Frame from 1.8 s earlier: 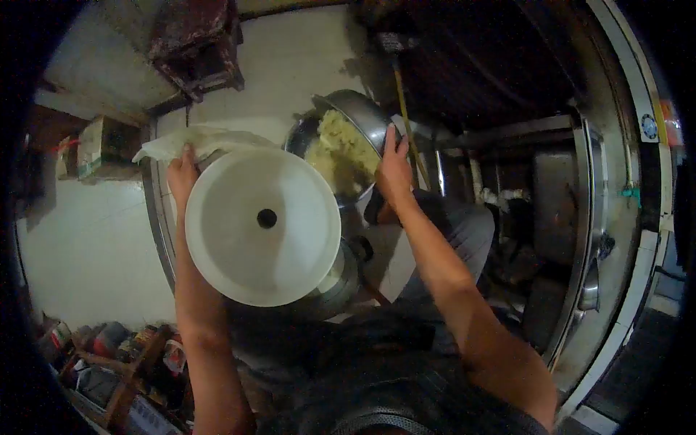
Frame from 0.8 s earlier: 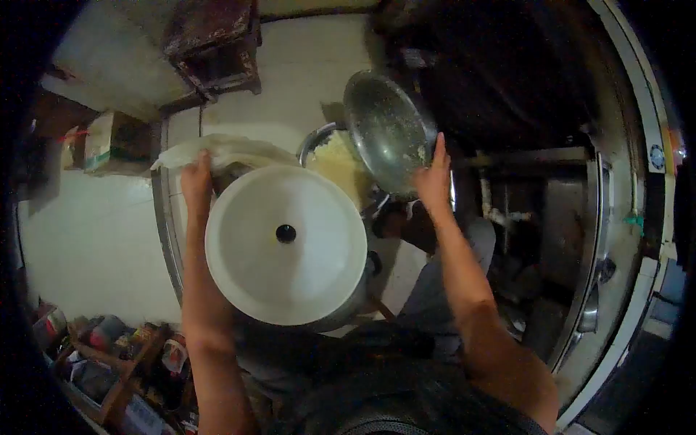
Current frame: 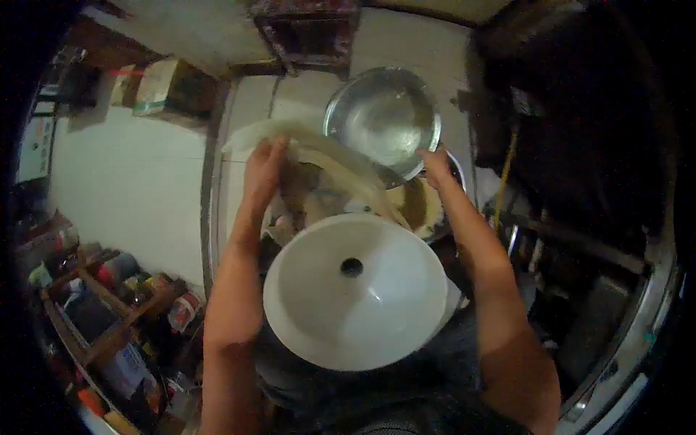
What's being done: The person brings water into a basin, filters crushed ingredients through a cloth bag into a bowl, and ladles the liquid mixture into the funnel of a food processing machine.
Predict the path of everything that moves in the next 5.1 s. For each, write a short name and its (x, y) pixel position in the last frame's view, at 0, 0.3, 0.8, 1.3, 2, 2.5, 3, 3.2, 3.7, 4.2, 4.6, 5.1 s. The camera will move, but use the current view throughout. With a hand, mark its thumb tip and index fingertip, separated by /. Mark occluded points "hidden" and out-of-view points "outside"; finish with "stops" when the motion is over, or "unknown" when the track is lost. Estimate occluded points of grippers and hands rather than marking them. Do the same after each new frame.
stainless steel basin: (383, 123) (332, 128) (305, 119) stops
translucent bag: (315, 156) (314, 159) (315, 155) (315, 144) (286, 184) stops
long metal ladle: hidden hidden hidden hidden hidden hidden hidden hidden hidden hidden (208, 426) outside
left hand: (283, 139)/(279, 150) (278, 142)/(283, 142) (280, 142)/(291, 136) (251, 178)/(251, 160) (305, 246)/(304, 235) (300, 209)/(300, 197) (185, 357)/(174, 343) (181, 379)/(176, 373) (195, 368)/(195, 362) (208, 384)/(208, 385) (208, 424)/(208, 429) outside
right hand: (418, 147)/(424, 137) (360, 156)/(365, 157) (347, 132)/(351, 125) (391, 142)/(389, 141) (394, 190)/(397, 199) (433, 221)/(438, 217) (471, 236)/(476, 228) (472, 241)/(475, 234) (459, 257)/(459, 254) (468, 263)/(475, 264) (477, 260)/(475, 266) (555, 266)/(531, 271)

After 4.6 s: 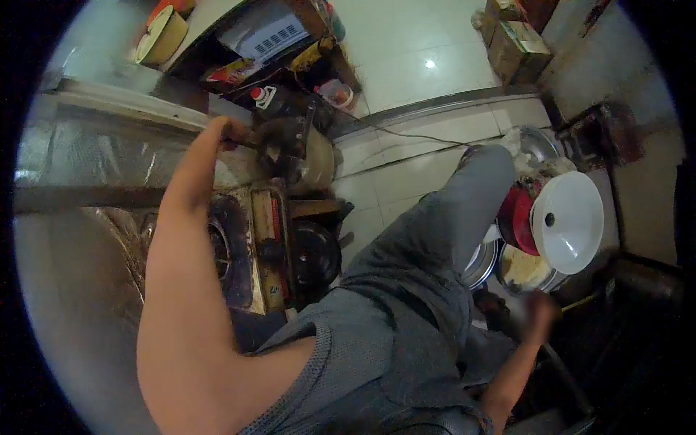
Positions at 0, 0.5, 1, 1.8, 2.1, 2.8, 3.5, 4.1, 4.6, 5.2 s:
long metal ladle: (247, 141) (354, 2) (614, 308) (531, 282) (522, 273) (535, 294) (530, 287) (542, 290) (526, 284) (546, 283)
left hand: (250, 141)/(241, 142) (256, 9)/outside (595, 319)/(605, 299) (417, 252)/(414, 258) (403, 255)/(392, 264) (421, 268)/(433, 254) (450, 219)/(449, 213) (423, 261)/(442, 257) (424, 258)/(442, 255) (409, 253)/(427, 248)
right hand: (538, 302)/(534, 305) (585, 328)/(569, 325) (605, 328)/(596, 311) (504, 291)/(503, 295) (499, 284)/(494, 287) (512, 299)/(514, 302) (514, 290)/(513, 289) (519, 294)/(519, 299) (512, 285)/(508, 286) (521, 291)/(524, 293)

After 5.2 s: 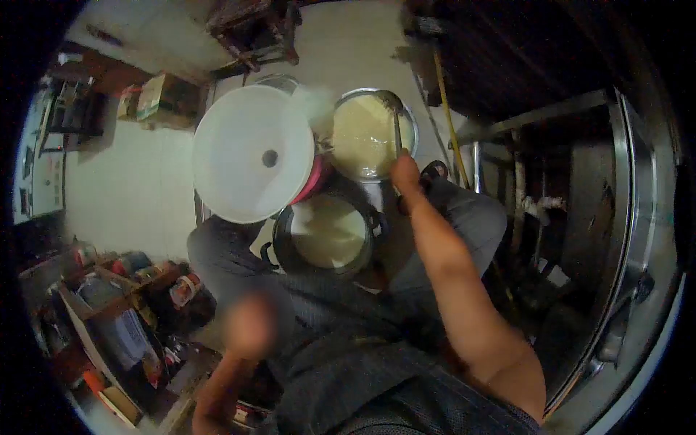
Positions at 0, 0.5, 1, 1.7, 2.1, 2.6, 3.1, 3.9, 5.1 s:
long metal ladle: (396, 124) (379, 128) (373, 153) (376, 172) (382, 152) (403, 133) (396, 160) (390, 134) (383, 141)
right hand: (394, 161)/(400, 155) (375, 155)/(377, 153) (379, 182)/(381, 179) (386, 200)/(386, 200) (390, 182)/(392, 180) (403, 166)/(404, 165) (389, 190)/(390, 189) (390, 173)/(397, 174) (386, 180)/(394, 178)

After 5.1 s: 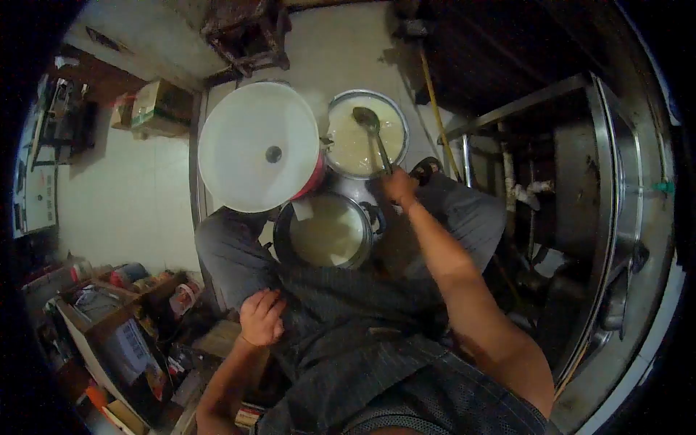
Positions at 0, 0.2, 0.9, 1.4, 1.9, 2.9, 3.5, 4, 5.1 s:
long metal ladle: (377, 137) (389, 125) (384, 151) (370, 146) (389, 125) (382, 159) (408, 151) (337, 165) (301, 207)
left hand: (281, 320)/(282, 302) (280, 319)/(281, 300) (277, 316)/(279, 296) (279, 322)/(279, 303) (279, 319)/(279, 300) (280, 326)/(282, 306) (305, 297)/(296, 293) (312, 276)/(307, 272) (310, 277)/(308, 272)
right hand: (383, 174)/(390, 172) (391, 166)/(399, 162) (381, 174)/(389, 176) (381, 182)/(387, 182) (393, 164)/(400, 160) (393, 187)/(396, 195) (445, 201)/(434, 204) (439, 267)/(415, 249) (386, 300)/(377, 275)

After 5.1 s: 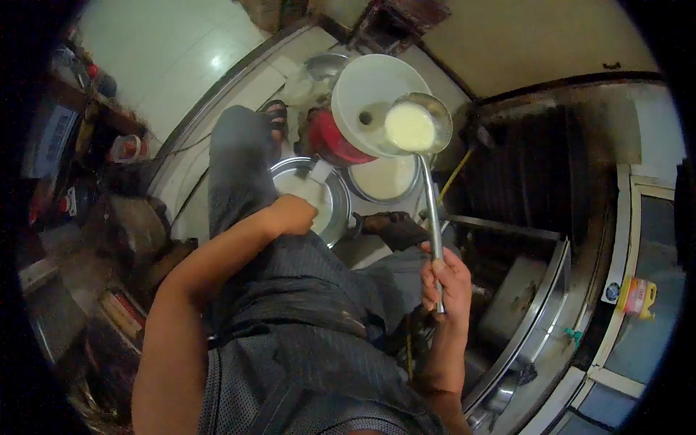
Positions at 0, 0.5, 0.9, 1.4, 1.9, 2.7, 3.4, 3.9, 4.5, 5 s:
long metal ladle: (425, 169) (429, 168) (428, 169) (428, 168) (429, 167) (431, 168) (431, 168) (446, 177) (406, 187) (382, 182)
left hand: (307, 224)/(304, 220) (307, 223)/(305, 219) (306, 224)/(304, 220) (307, 223)/(305, 219) (308, 223)/(305, 219) (309, 225)/(305, 219) (310, 225)/(304, 220) (309, 222)/(303, 218) (319, 221)/(311, 221) (324, 218)/(317, 216)
right hand: (437, 262)/(427, 246) (437, 261)/(428, 246) (435, 260)/(427, 245) (431, 259)/(426, 243) (431, 257)/(425, 242) (427, 259)/(426, 243) (419, 262)/(426, 243) (431, 262)/(429, 246) (388, 214)/(391, 215) (373, 199)/(372, 204)

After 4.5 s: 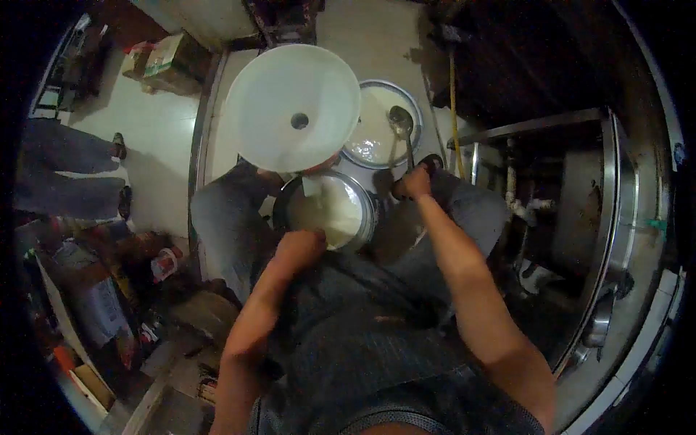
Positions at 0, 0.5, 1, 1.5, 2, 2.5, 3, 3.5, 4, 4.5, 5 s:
long metal ladle: (407, 138) (378, 151) (396, 142) (435, 129) (393, 116) (330, 163) (331, 167) (336, 169) (341, 168) (338, 159) (342, 154)
right hand: (405, 176)/(409, 174) (379, 172)/(381, 178) (403, 180)/(403, 185) (461, 181)/(450, 185) (479, 229)/(450, 221) (406, 259)/(393, 248) (406, 263)/(394, 251) (407, 266)/(399, 250) (407, 265)/(397, 252) (413, 254)/(405, 238) (410, 263)/(403, 244)

